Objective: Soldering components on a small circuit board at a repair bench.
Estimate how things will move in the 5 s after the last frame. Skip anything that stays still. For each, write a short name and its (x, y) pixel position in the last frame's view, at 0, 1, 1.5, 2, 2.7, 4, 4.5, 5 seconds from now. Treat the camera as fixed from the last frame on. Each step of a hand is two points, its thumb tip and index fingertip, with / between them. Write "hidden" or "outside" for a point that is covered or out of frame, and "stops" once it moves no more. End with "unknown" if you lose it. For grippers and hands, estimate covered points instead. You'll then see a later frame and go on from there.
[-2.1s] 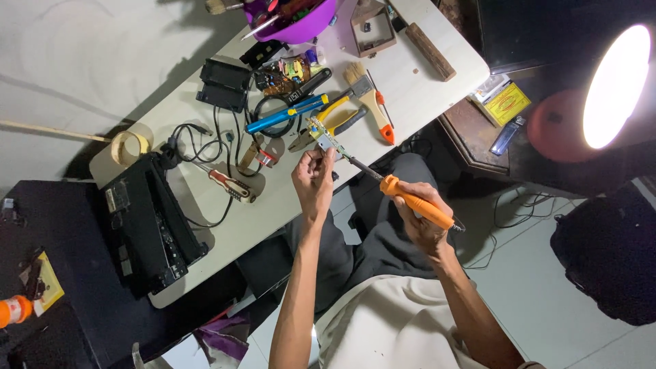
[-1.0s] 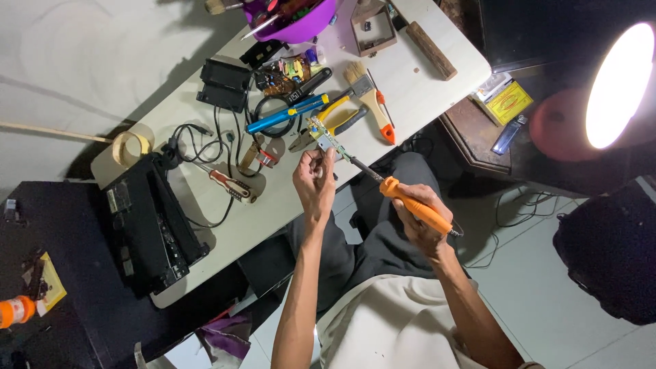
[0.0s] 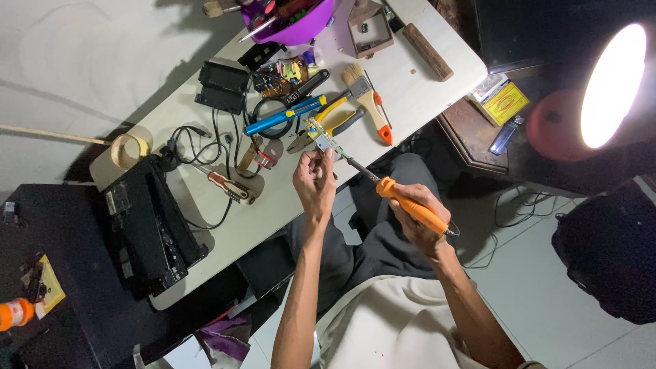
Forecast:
orange soldering iron: (399, 196) (400, 197) (398, 196) (405, 188) (415, 166) stops
right hand: (390, 198)/(396, 189) (393, 202)/(400, 192) (390, 196)/(397, 190) (402, 190)/(407, 179) (417, 163)/(412, 153) stops

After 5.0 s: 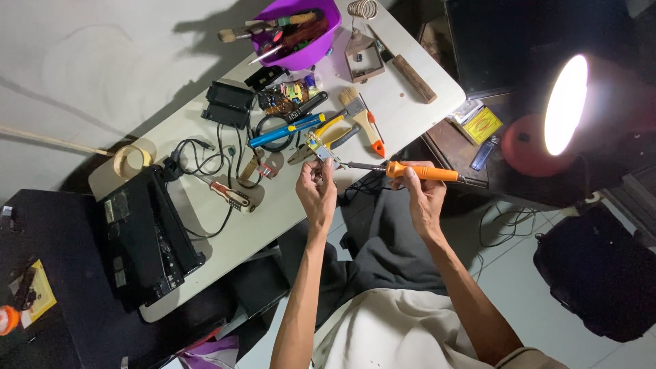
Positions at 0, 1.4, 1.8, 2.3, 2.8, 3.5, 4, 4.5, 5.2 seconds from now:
orange soldering iron: (405, 171) (413, 163) (410, 177) (403, 187) (401, 191) (398, 191) (406, 190) (403, 189) (432, 99)
right hand: (408, 167)/(402, 160) (413, 161)/(406, 153) (409, 176)/(405, 166) (400, 189)/(401, 176) (396, 193)/(399, 181) (387, 194)/(392, 186) (397, 188)/(398, 181) (394, 186)/(396, 180) (424, 98)/(426, 87)

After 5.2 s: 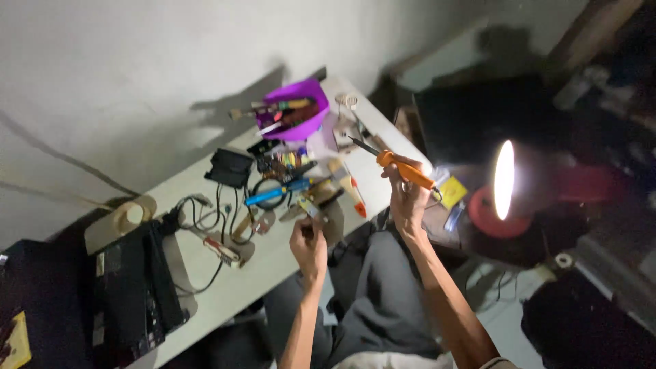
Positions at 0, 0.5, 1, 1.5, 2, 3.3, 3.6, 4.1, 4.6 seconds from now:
orange soldering iron: (397, 166) (379, 107) (365, 103) stops
small green circuit board: (312, 211) (303, 215) (294, 230) (288, 227) (296, 221) (299, 218) (296, 219) stops
thin metal pick with orange grip: (354, 182) (354, 182) (354, 182) (354, 180) (358, 208) hidden hidden hidden hidden
left hand: (315, 218)/(317, 230) (306, 227)/(301, 244) (291, 249)/(288, 263) (292, 235)/(296, 252) (301, 229)/(307, 242) (308, 228)/(311, 232) (306, 228)/(309, 230) (304, 227)/(299, 225) (302, 234)/(296, 226)
right hand: (393, 165)/(394, 157) (372, 106)/(379, 105) (356, 107)/(360, 102) (353, 186)/(354, 179) (350, 208)/(348, 197) (315, 230)/(311, 227) (305, 232)/(302, 232) (302, 235)/(301, 234) (297, 234)/(293, 229)

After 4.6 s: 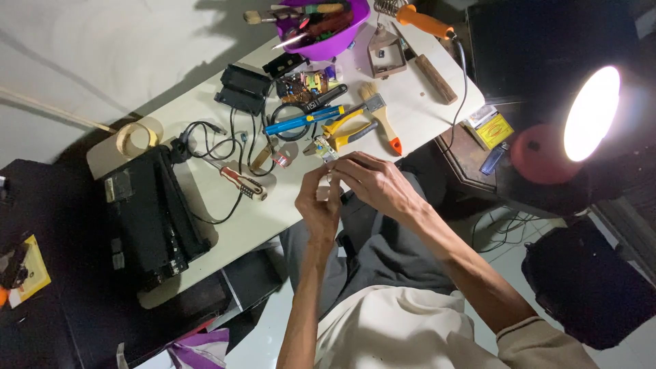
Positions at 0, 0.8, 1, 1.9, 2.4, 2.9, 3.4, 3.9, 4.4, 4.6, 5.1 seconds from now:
small green circuit board: (328, 155) (338, 160) (338, 160) (335, 165) (332, 168) stops
thin metal pick with orange grip: hidden (328, 171) (330, 171) (326, 189) (324, 198) (314, 198) (315, 199) (318, 181) (320, 182) (318, 187) (319, 181)
left hand: (335, 173)/(329, 163) (337, 169)/(333, 165) (337, 169)/(335, 165) (336, 183)/(335, 182) (334, 186)/(336, 177) (324, 185)/(327, 176) (328, 187)/(329, 176) (327, 179)/(327, 170) (329, 181)/(336, 179) stops
right hand: (337, 174)/(331, 167) (352, 178)/(353, 166) (350, 180)/(354, 166) (351, 179)/(354, 174) (350, 178)/(353, 174) (347, 175)/(353, 171) (348, 177)/(354, 173) stops

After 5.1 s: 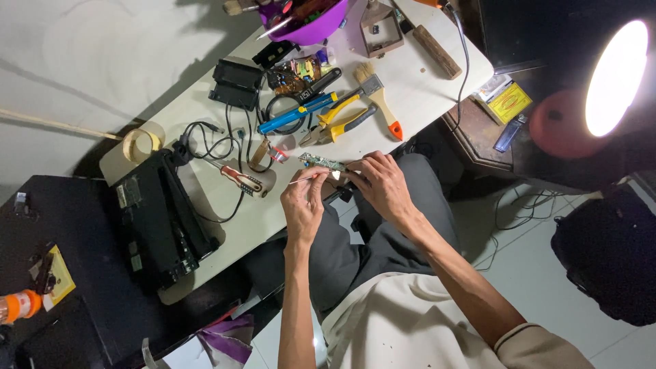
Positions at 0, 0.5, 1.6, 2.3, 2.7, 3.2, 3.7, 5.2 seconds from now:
small green circuit board: (325, 164) (326, 164) (327, 173) (326, 175) (319, 179) (320, 180) (320, 175) (337, 155)
thin metal pick with orange grip: (310, 178) (315, 174) (308, 173) (307, 174) (308, 198) (314, 201) (315, 198) (318, 176)
left hand: (322, 173)/(328, 171) (323, 170)/(328, 167) (323, 170)/(316, 172) (316, 173)/(318, 167) (315, 190)/(322, 187) (303, 202)/(310, 200) (309, 196)/(315, 184) (318, 180)/(320, 168)
right hand: (345, 174)/(349, 169) (345, 175)/(350, 170) (345, 175)/(344, 175) (341, 179)/(343, 178) (342, 184)/(344, 186) (341, 186)/(341, 185) (341, 187)/(341, 183) (348, 182)/(355, 162)

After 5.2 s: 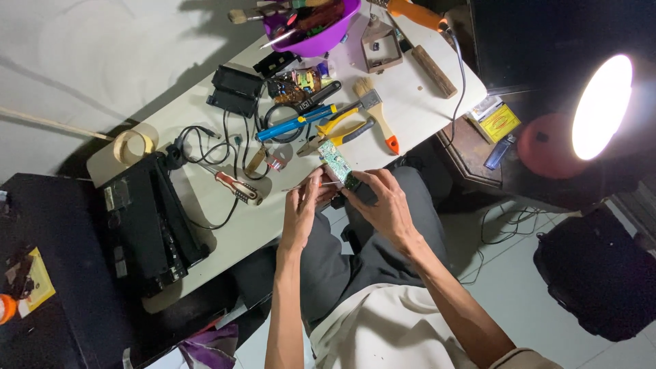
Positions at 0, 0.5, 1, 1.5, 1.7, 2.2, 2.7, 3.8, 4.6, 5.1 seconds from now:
small green circuit board: (336, 165) (334, 164) (335, 161) (328, 159) (314, 163) (300, 169) (298, 170) (304, 178) (323, 177) (323, 175)
thin metal pick with orange grip: (316, 186) (315, 186) (316, 183) (299, 182) (292, 181) (275, 180) (274, 175) (279, 183) (298, 175) (293, 176)
left hand: (316, 190)/(318, 177) (319, 176)/(331, 168) (318, 178)/(322, 172) (332, 167)/(327, 154) (321, 167)/(307, 148) (295, 173)/(283, 157) (282, 168)/(279, 161) (277, 170)/(283, 161) (296, 163)/(304, 173) (295, 161)/(304, 170)
right hand: (345, 192)/(354, 173) (348, 189)/(350, 172) (347, 189)/(351, 170) (335, 187)/(336, 166) (326, 198)/(323, 173) (311, 191)/(310, 178) (304, 190)/(308, 177) (308, 209)/(307, 148) (319, 206)/(328, 145) (317, 204)/(327, 144)

